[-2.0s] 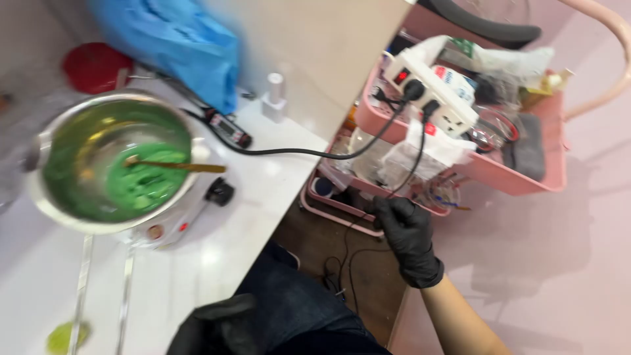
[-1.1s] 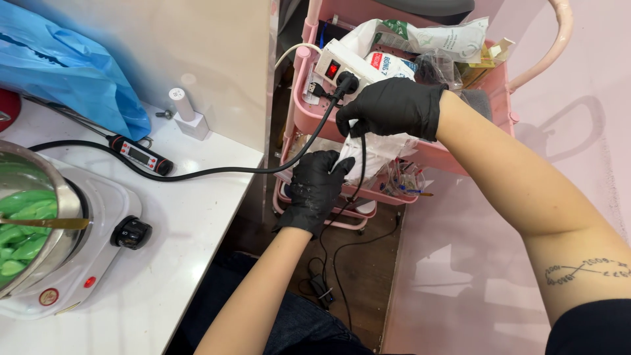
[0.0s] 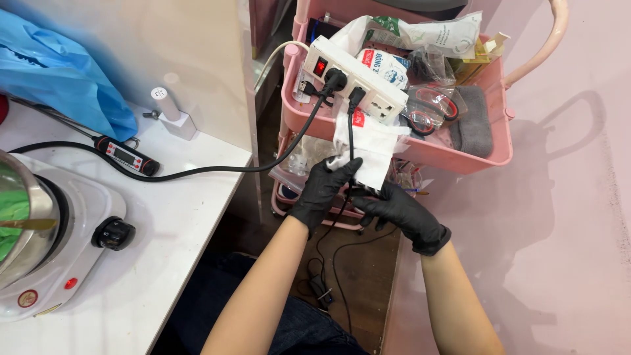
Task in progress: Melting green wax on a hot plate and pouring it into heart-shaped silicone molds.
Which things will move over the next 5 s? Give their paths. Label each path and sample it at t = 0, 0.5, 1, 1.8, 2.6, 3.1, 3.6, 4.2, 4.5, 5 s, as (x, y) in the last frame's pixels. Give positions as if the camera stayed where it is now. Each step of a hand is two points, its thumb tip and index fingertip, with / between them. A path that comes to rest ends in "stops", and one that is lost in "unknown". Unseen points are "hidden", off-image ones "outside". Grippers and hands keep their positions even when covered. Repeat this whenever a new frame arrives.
steel melting pot with wire handle: (14, 219) (14, 219) (14, 219) (14, 219) (14, 219) (14, 219) (14, 219) (14, 219) (14, 219) outside
long gold stirring spoon: (22, 224) (22, 224) (22, 224) (22, 224) (22, 224) (22, 224) (22, 224) (22, 224) (65, 167) (96, 159)
white cotton wipe: hidden hidden (343, 158) (331, 170) (328, 175) (310, 214) (155, 268) outside stops
thin black power cord: (350, 182) (372, 186) (375, 171) (370, 167) (352, 158) (347, 157) (331, 166) stops
white plastic cotton pad packet: (368, 140) (366, 137) (350, 130) (339, 133) (333, 131) (326, 137) (336, 146) stops
left hand: (355, 167)/(358, 159) (357, 155)/(362, 155) (355, 157)/(356, 158) (343, 168)/(333, 165) (343, 172)/(341, 166) (335, 215)/(325, 212) unknown
right hand: (362, 201)/(356, 182) (378, 194)/(370, 192) (374, 183)/(364, 131) (364, 175)/(361, 125) (364, 149)/(347, 128) (355, 159)/(343, 130) (366, 175)/(368, 125) (99, 200)/(73, 160) (22, 191)/outside (65, 173)/(28, 171)

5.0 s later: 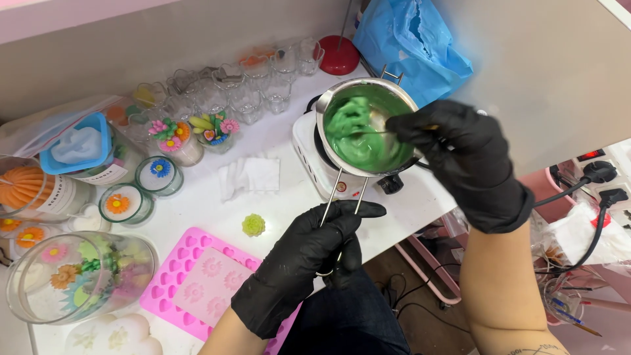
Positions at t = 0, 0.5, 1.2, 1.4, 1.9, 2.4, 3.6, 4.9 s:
steel melting pot with wire handle: (369, 127) (366, 132) (371, 131) (372, 132) (372, 131) (375, 132) (378, 128) (394, 131)
long gold stirring spoon: (392, 130) (403, 139) (429, 129) (420, 132) (421, 113) (428, 126) (410, 146) (461, 120)
left hand: (353, 215)/(380, 215) (351, 226)/(373, 223) (355, 231)/(374, 228) (357, 231)/(375, 228) (352, 225)/(373, 225) (356, 228)/(375, 226) (354, 220)/(374, 221) (375, 218)/(379, 210)
right hand: (411, 138)/(406, 127) (406, 144)/(409, 132) (454, 109)/(441, 114) (452, 112)/(436, 117) (452, 97)/(441, 99) (464, 108)/(450, 112) (429, 147)/(431, 142) (447, 137)/(452, 120)

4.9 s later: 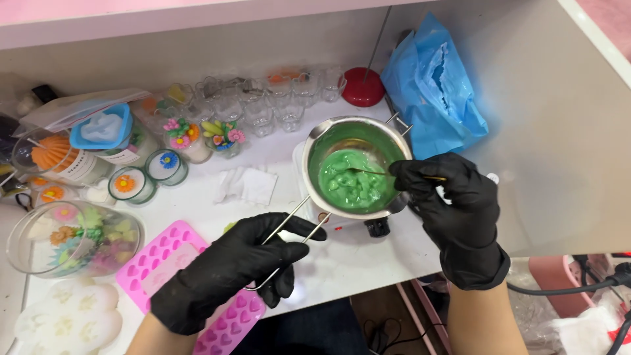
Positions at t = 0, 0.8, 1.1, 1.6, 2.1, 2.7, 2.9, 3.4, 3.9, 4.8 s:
steel melting pot with wire handle: (357, 168) (338, 178) (337, 178) (337, 179) (339, 176) (339, 174) (340, 174) (339, 172) (341, 170) (341, 176)
long gold stirring spoon: (396, 175) (401, 208) (390, 218) (385, 217) (380, 221) (368, 202) (369, 203) (384, 213) (384, 217) (402, 205)
left hand: (301, 247)/(318, 240) (288, 265)/(303, 260) (286, 269)/(302, 262) (289, 269)/(305, 262) (292, 267)/(308, 261) (293, 265)/(308, 257) (295, 264)/(309, 257) stops
right hand: (406, 187)/(410, 171) (420, 214)/(427, 207) (405, 223)/(406, 221) (402, 222)/(402, 215) (397, 225)/(398, 225) (380, 206)/(379, 202) (383, 206)/(387, 206) (397, 211)/(399, 211) (407, 217)/(403, 213) (429, 201)/(418, 195)

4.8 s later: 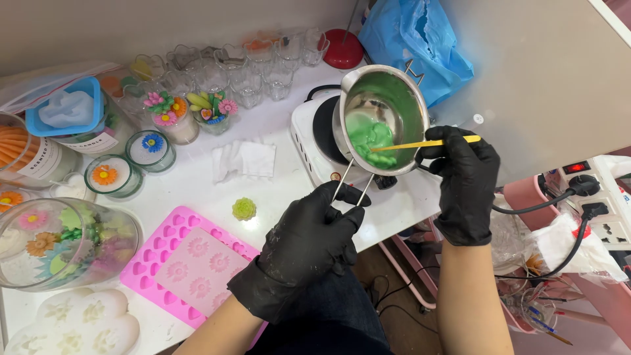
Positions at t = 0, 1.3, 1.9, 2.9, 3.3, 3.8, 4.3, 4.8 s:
steel melting pot with wire handle: (383, 120) (372, 122) (376, 124) (372, 123) (371, 122) stops
long gold stirring spoon: (426, 144) (408, 125) (408, 136) (421, 123) (408, 133) (431, 125) (405, 128) (419, 108)
left hand: (359, 216)/(364, 203) (338, 215)/(353, 190) (343, 219)/(357, 192) (340, 217)/(353, 192) stops
right hand: (453, 133)/(438, 132) (416, 116)/(416, 123) (410, 128)/(411, 133) (432, 110)/(435, 121) (420, 126)/(425, 129) (445, 113)/(444, 120) (414, 117)/(414, 123) (432, 100)/(431, 108)

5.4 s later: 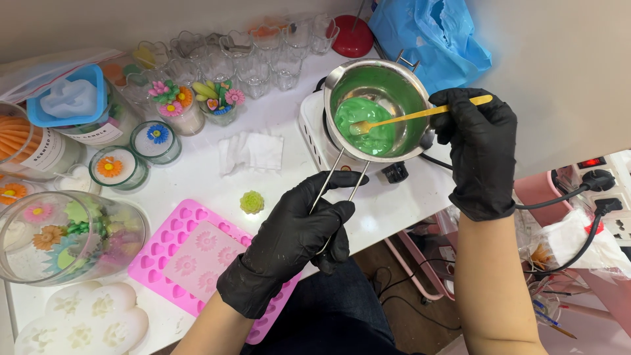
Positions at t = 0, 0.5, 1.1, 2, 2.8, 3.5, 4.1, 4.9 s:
steel melting pot with wire handle: (378, 110) (378, 112) (374, 112) (372, 112) (394, 109) (384, 102) (394, 123) (394, 123)
long gold stirring spoon: (422, 114) (422, 127) (423, 111) (411, 117) (440, 122) (437, 101) (426, 136) (426, 136)
translucent rectangular flower mold: (205, 262) (205, 262) (205, 262) (205, 262) (205, 262) (205, 262) (205, 262) (264, 284)
left hand: (350, 208)/(361, 183) (351, 209)/(362, 185) (351, 211)/(360, 185) (346, 211)/(359, 186) (322, 205)/(347, 190) (307, 204)/(331, 187) (161, 327)/(192, 292) outside/(241, 342)
right hand: (458, 96)/(443, 99) (444, 119)/(442, 114) (459, 97)/(443, 98) (438, 104)/(428, 104) (454, 113)/(448, 115) (459, 87)/(458, 83) (459, 226)/(449, 224) (303, 287)/(327, 227)

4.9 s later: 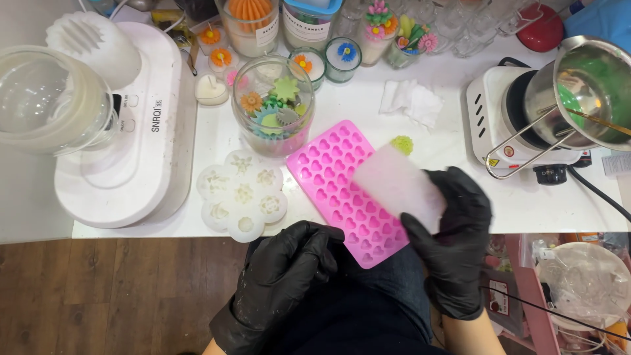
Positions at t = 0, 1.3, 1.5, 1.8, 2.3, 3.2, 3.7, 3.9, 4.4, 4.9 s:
white cotton wipe: (410, 102) (386, 114) (383, 112) (412, 117) (372, 181) (372, 181) hidden hidden hidden hidden
pink silicone heart mold: (350, 194) (258, 167) (259, 217) (243, 289) (215, 344) (135, 347) outside outside outside outside
translucent rectangular flower mold: (399, 187) hidden hidden (484, 307) (484, 307) (484, 307) hidden hidden hidden hidden
left hand: (321, 243)/(338, 238) (159, 183)/(245, 119) (131, 244)/(226, 171) (108, 351)/(213, 246) outside/(205, 293) outside/(104, 307) outside outside outside outside/(78, 354)
right hand: (402, 219)/(451, 174) (370, 154)/(368, 124) (373, 155)/(381, 117) (395, 162)/(408, 120) (374, 204)/(371, 188) (258, 321)/(229, 322) (164, 353)/(129, 340) outside outside outside

